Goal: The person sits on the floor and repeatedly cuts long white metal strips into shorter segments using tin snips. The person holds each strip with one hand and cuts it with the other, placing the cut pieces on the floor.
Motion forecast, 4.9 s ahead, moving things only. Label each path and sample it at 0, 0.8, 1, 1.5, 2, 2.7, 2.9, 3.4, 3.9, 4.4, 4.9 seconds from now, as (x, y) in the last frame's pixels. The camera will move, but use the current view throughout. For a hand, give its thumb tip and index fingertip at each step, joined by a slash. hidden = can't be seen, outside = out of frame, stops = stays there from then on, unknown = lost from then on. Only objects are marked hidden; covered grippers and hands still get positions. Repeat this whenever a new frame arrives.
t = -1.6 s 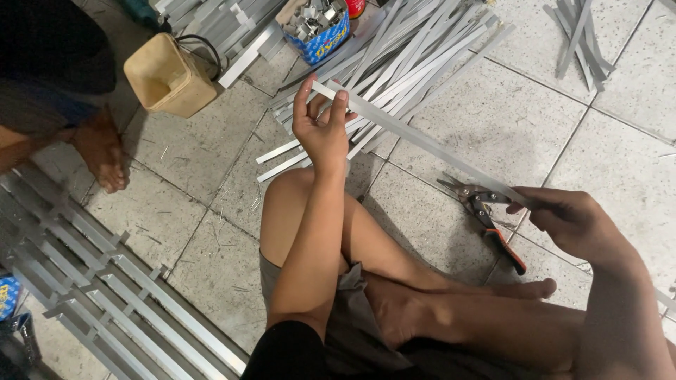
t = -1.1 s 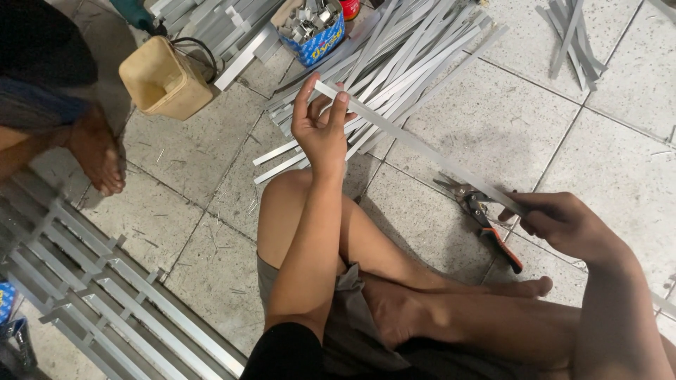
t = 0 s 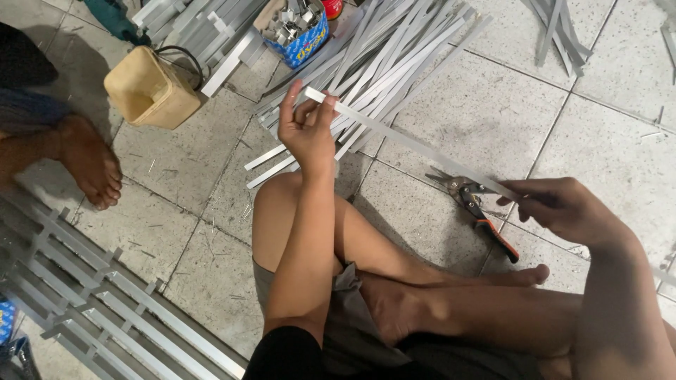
white metal strip: (417, 146) (430, 145) (430, 144) (428, 147) (427, 144) (428, 147) (429, 147) (426, 145) (425, 143) (428, 161) (370, 121)
left hand: (330, 99)/(300, 83) (331, 91)/(307, 82) (330, 92)/(308, 82) (325, 95)/(304, 86) (327, 93)/(299, 80) (327, 92)/(299, 80) (327, 94)/(305, 83) (324, 94)/(303, 83) (325, 89)/(292, 79) (466, 176)/(454, 181) (385, 118)/(381, 123)
right hand: (519, 202)/(499, 191) (556, 207)/(538, 193) (557, 206)/(536, 193) (549, 204)/(532, 193) (559, 205)/(533, 193) (552, 211)/(532, 192) (553, 208)/(531, 194) (552, 209)/(533, 192) (548, 203)/(530, 189) (509, 196)/(491, 183) (462, 220)/(491, 164)

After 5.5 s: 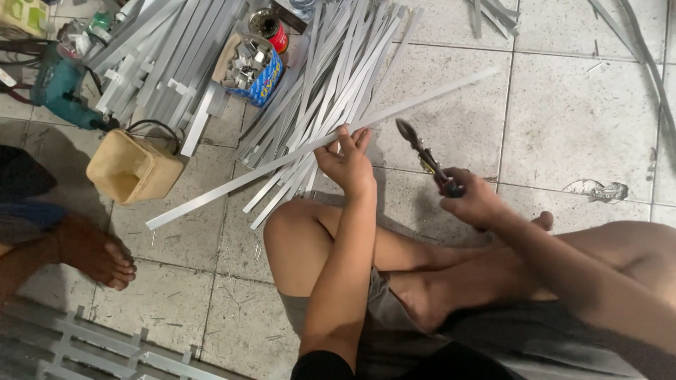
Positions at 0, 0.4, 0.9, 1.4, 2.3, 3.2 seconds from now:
tin snips with orange and black handles: (429, 163) (416, 166) (412, 161) (413, 162) (466, 163) (456, 145)
white metal strip: (333, 137) (335, 136) (339, 138) (340, 139) (342, 94) (333, 38)
left hand: (341, 131)/(334, 133) (348, 129)/(341, 132) (353, 131)/(346, 133) (355, 131)/(349, 133) (315, 127)/(315, 125) (337, 114)/(340, 112)
right hand: (441, 208)/(438, 178) (416, 206)/(409, 188) (411, 202)/(408, 176) (410, 202)/(410, 181) (463, 199)/(477, 147) (402, 39)/(412, 37)

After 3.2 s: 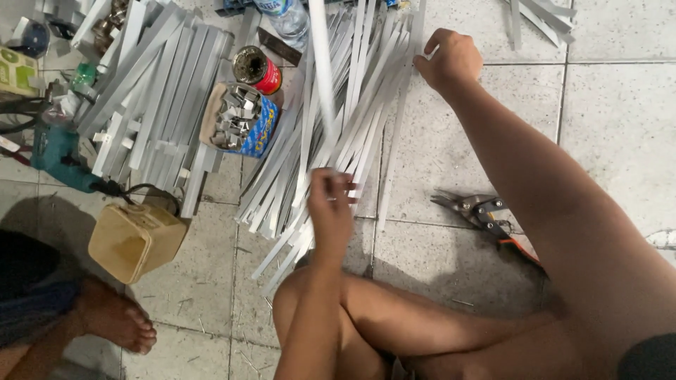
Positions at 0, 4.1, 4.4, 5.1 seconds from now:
right hand: (415, 59)/(427, 56) outside outside (627, 206)/(604, 195)

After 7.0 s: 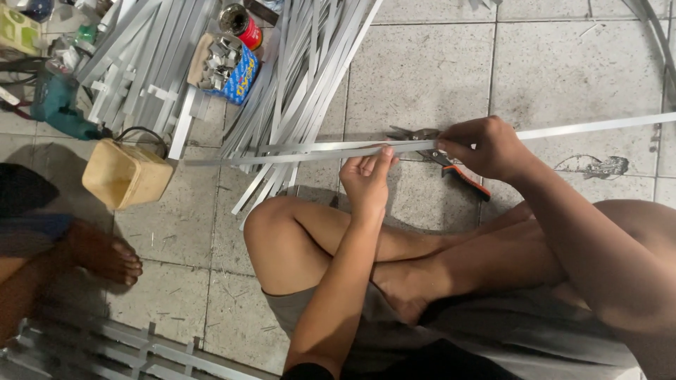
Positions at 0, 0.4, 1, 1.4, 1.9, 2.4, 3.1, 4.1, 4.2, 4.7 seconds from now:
long white metal strip: (475, 138) (446, 145) (405, 148) (379, 154) (367, 150) (368, 146) (379, 146) (362, 146) (362, 146) (360, 140)
short white metal strip: (312, 156) (318, 155) (328, 133) (335, 148) (346, 149) (357, 146) (369, 147) (357, 147) (356, 146) (353, 141)
left hand: (388, 153)/(381, 148) (394, 151)/(379, 172) (350, 153)/(348, 144) (285, 152)/(257, 150) (275, 151)/(226, 174) (259, 152)/(233, 136) (256, 152)/(236, 154) (249, 152)/(246, 146) (247, 151)/(241, 144) (252, 152)/(236, 148)
right hand: (443, 146)/(440, 139) (440, 149)/(435, 142) (446, 148)/(437, 142) (470, 150)/(439, 147) (489, 141)/(456, 139) (493, 145)/(472, 142) (499, 141)/(485, 145) (487, 142)/(477, 132) (487, 141)/(475, 133) (480, 132)/(471, 124)

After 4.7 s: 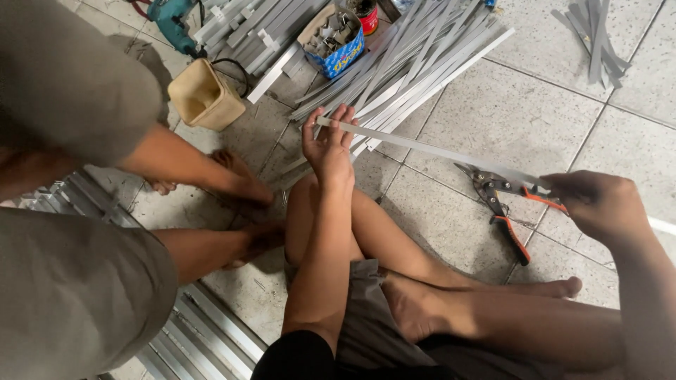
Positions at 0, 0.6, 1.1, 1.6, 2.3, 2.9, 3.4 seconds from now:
long white metal strip: (438, 152) (438, 138) (437, 140) (438, 145) (445, 164) (435, 161) (433, 161)
left hand: (337, 121)/(324, 111) (320, 117)/(304, 114) stops
right hand: (556, 194)/(548, 183) (557, 179)/(560, 177) (557, 181)/(559, 179) (560, 189)/(554, 185) (554, 207)/(547, 198) (551, 209)/(544, 200) (548, 207)/(545, 201)

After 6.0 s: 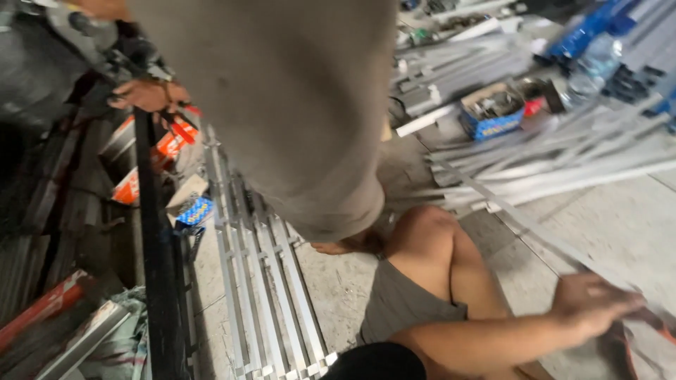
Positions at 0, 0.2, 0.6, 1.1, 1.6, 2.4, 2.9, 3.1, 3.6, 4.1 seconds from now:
tin snips with orange and black handles: (634, 340) (634, 340) (634, 340) (634, 340) (627, 346) (606, 300) (602, 294) (602, 290) (620, 301) (631, 337)
long white metal strip: (533, 227) (530, 226) (527, 222) (559, 222) (574, 220) (585, 212) (580, 206) (577, 203) (536, 163) (535, 162)
left hand: (643, 297)/(622, 298) (645, 298)/(632, 299) (624, 284)/(620, 283) (614, 263)/(612, 266) (613, 246)/(605, 240) (620, 235)/(614, 229) (616, 232)/(613, 227) (616, 232)/(614, 227) (609, 229)/(603, 223) (488, 204)/(489, 200)

